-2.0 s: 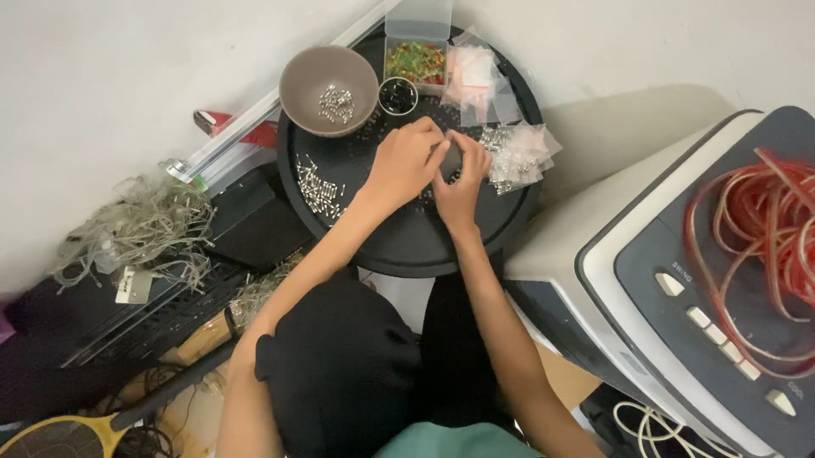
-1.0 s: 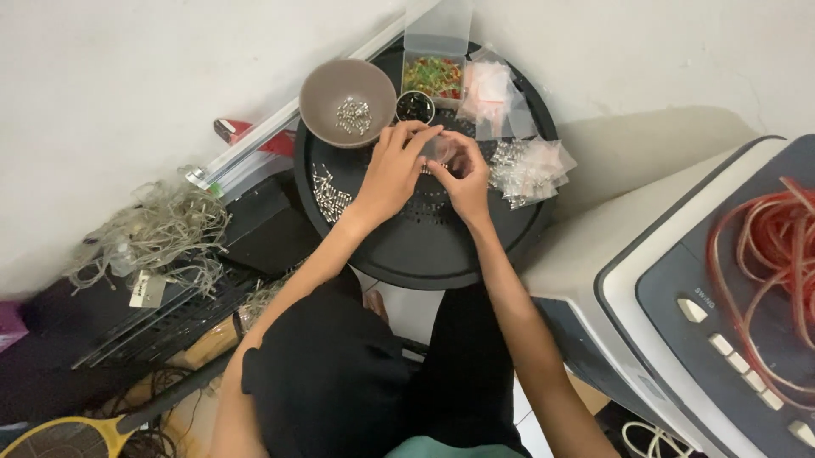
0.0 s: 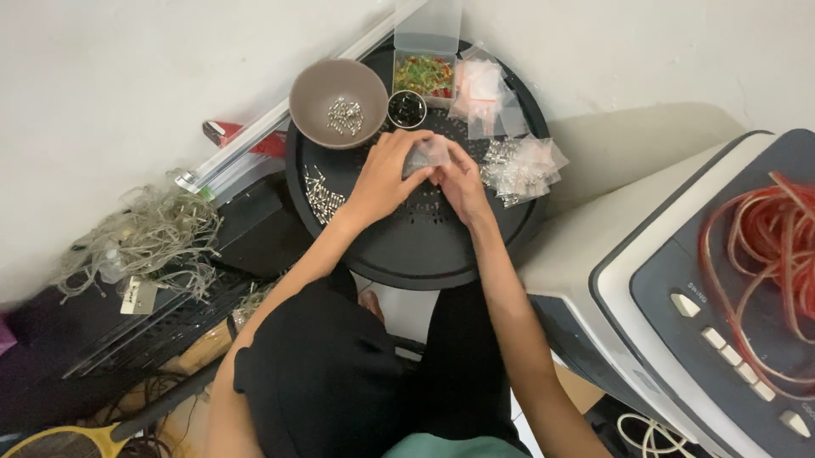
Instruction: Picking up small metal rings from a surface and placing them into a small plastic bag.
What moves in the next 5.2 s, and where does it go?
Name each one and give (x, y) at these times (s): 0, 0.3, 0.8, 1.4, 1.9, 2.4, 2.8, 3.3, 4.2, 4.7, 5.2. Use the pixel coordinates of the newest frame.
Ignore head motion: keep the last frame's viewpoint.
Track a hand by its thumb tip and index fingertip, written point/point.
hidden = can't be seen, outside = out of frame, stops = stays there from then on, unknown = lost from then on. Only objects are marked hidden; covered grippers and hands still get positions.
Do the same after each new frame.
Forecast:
small clear plastic zip bag: (428, 155) (425, 156) (424, 162) (417, 155) (394, 146) (397, 148) (399, 150) (408, 170) (396, 157) (394, 164) (397, 168)
left hand: (432, 170)/(433, 135) (427, 170)/(430, 138) (432, 182)/(432, 142) (436, 168)/(422, 139) (389, 137)/(401, 132) (390, 139)/(405, 133) (398, 146)/(406, 137) (412, 173)/(421, 162) (387, 154)/(402, 147) (380, 154)/(401, 152) (390, 159)/(403, 157)
right hand: (443, 161)/(436, 139) (453, 151)/(441, 146) (434, 162)/(434, 162) (454, 148)/(445, 151) (440, 171)/(439, 159) (442, 167)/(442, 161) (448, 163)/(441, 155) (446, 152)/(445, 153) (444, 153)/(441, 147) (435, 166)/(438, 162) (436, 163)/(441, 162)

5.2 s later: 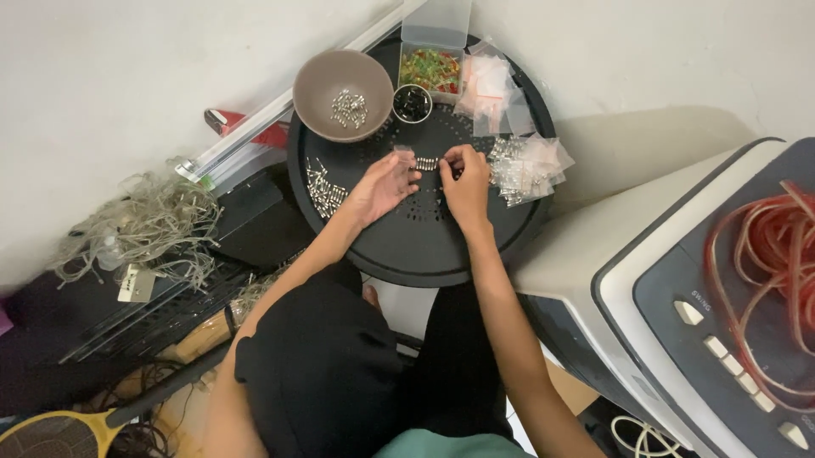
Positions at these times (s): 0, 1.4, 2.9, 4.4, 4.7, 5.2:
left hand: (396, 155)/(409, 154) (408, 165)/(417, 161) (404, 163)/(416, 160) (401, 162)/(413, 160) (401, 163)/(415, 161) (415, 173)/(418, 173)
right hand: (443, 162)/(447, 161) (438, 165)/(438, 158) (435, 167)/(438, 163) (430, 168)/(432, 161) (437, 161)/(439, 161) (428, 159)/(424, 158)

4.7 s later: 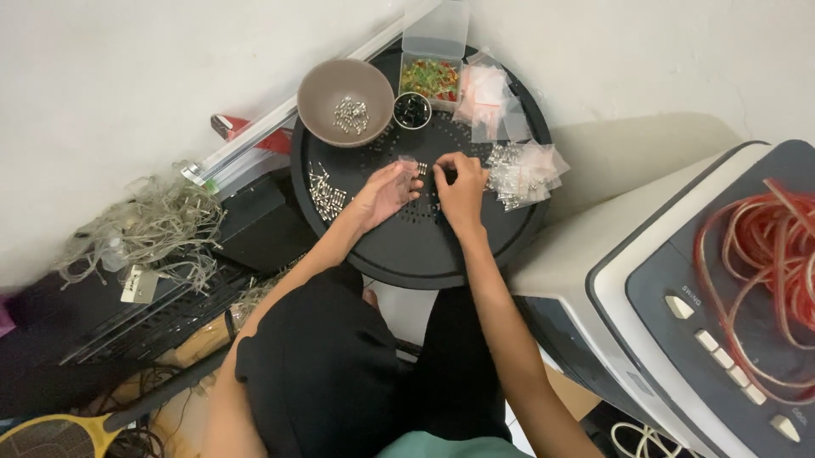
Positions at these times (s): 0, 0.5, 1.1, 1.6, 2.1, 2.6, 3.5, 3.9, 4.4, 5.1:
small clear plastic zip bag: (406, 174) (413, 179) (410, 176) (410, 176) (412, 178) (384, 154) (390, 158) (389, 160) (397, 165) (380, 159)
small silver metal ring piece: hidden hidden hidden hidden hidden (419, 167) (419, 167) (424, 169) (439, 153) hidden
left hand: (401, 166)/(414, 164) (414, 176)/(418, 176) (405, 168)/(418, 169) (405, 170)/(417, 171) (411, 176)/(420, 174) (377, 143)/(390, 146) (383, 147)/(397, 148) (383, 149)/(395, 147) (393, 160)/(406, 156) (369, 145)/(388, 142)
right hand: (436, 165)/(438, 165) (428, 162)/(424, 161) (424, 172)/(426, 165) (432, 163)/(434, 163) (431, 156)/(427, 156) (419, 169)/(424, 162) (420, 170)/(423, 166) (423, 172)/(430, 168) (442, 152)/(447, 155) (432, 160)/(433, 150)

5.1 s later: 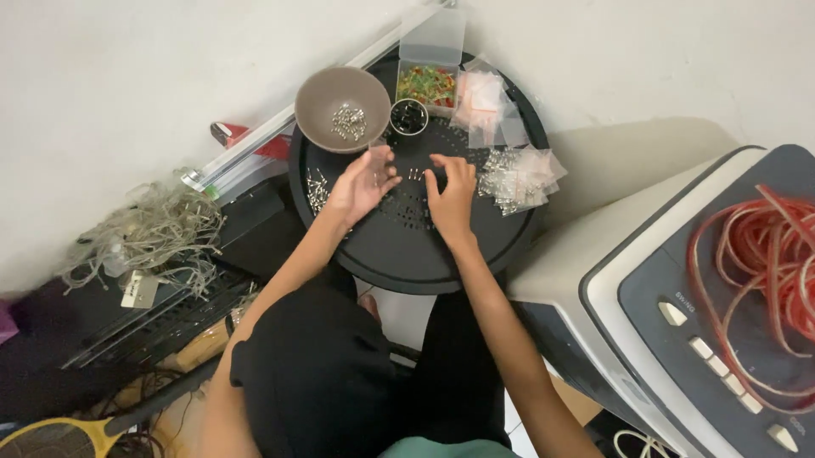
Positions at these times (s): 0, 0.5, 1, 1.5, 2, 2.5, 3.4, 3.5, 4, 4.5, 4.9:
small clear plastic zip bag: (378, 165) (383, 167) (390, 171) (398, 173) (388, 165) (381, 164) (402, 170) (395, 165) (387, 160) stops
small silver metal ring piece: (419, 174) (419, 174) (425, 166) (406, 161) hidden hidden hidden hidden hidden hidden hidden
left hand: (367, 152)/(386, 149) (372, 154)/(393, 153) (386, 164)/(398, 160) (394, 172)/(408, 166) (379, 155)/(397, 153) (371, 147)/(390, 149) (402, 167)/(411, 165) (392, 159)/(403, 156) (379, 148)/(396, 146) stops
right hand: (429, 166)/(430, 156) (417, 178)/(423, 172) (424, 164)/(427, 165) (408, 158)/(407, 158) (414, 173)/(418, 169) (410, 178)/(415, 171) (420, 157)/(414, 155) (430, 154)/(422, 152) (406, 175)/(408, 169) (404, 179)/(406, 171) (409, 173)/(413, 175)

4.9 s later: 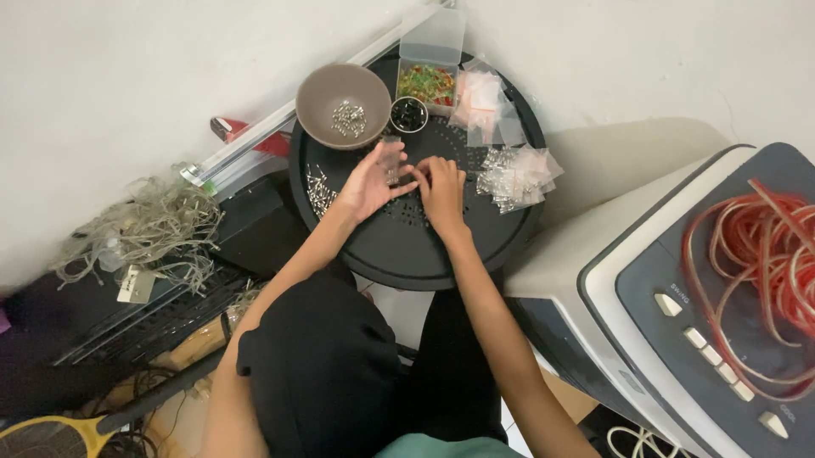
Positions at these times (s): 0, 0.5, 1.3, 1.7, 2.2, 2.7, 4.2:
small clear plastic zip bag: (391, 159) (409, 168) (410, 170) (407, 166) (406, 166) (425, 167) (428, 155)
small silver metal ring piece: (415, 169) (440, 152) (422, 157) hidden hidden hidden hidden
left hand: (381, 142)/(402, 146) (410, 167)/(417, 161) (410, 171)/(418, 162) (399, 158)/(415, 158) (395, 148)/(419, 157) (425, 172)/(433, 169) (429, 178)/(424, 168)
right hand: (413, 170)/(417, 172) (443, 154)/(446, 152) (431, 162)/(431, 151) (435, 161)/(425, 146) (426, 162)/(422, 152) (438, 158)/(434, 159) (440, 158)/(435, 160)

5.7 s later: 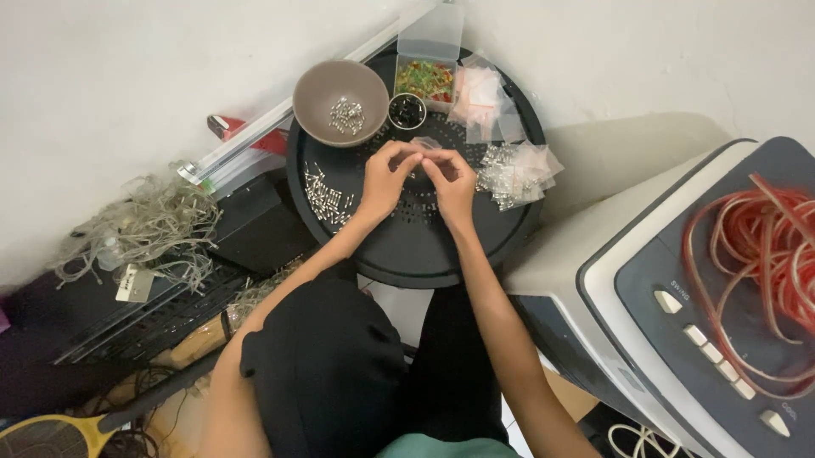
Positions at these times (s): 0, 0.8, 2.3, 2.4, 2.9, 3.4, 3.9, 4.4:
small clear plastic zip bag: (424, 153) (418, 167) (420, 162) (420, 163) (425, 163) (430, 164) (440, 166) (453, 159)
left hand: (419, 154)/(421, 153) (414, 153)/(419, 151) (416, 154)/(417, 153) (417, 154)/(417, 154) (423, 154)/(422, 156) (430, 156)/(428, 156) (445, 164)/(439, 158) (449, 153)/(449, 151)
right hand: (421, 159)/(426, 155) (430, 155)/(429, 153) (432, 149)/(428, 151) (426, 154)/(426, 154) (427, 158)/(428, 160) (434, 157)/(434, 158) (451, 155)/(443, 155) (469, 158)/(460, 163)

